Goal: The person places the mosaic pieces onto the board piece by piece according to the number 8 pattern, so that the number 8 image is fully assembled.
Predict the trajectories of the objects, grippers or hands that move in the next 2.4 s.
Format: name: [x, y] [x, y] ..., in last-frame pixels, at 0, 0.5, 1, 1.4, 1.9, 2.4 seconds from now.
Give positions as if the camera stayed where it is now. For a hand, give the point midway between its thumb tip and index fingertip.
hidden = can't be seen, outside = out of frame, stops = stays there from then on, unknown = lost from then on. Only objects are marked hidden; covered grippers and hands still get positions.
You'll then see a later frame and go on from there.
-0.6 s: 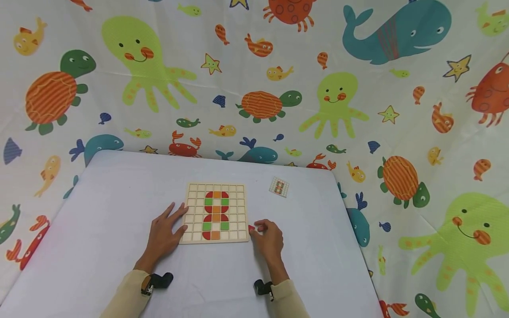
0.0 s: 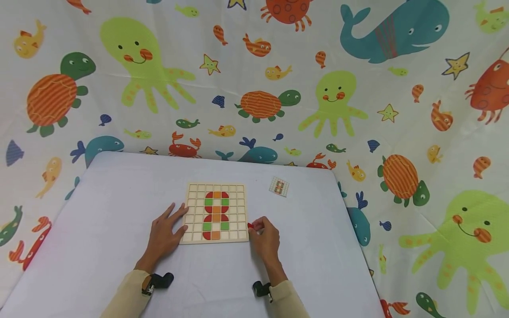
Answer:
red quarter-circle mosaic piece: [251, 226] [231, 231] [226, 233] [227, 232] [226, 231] [224, 235]
right hand: [246, 228] [227, 234] [216, 235] [219, 234] [219, 233] [223, 229]

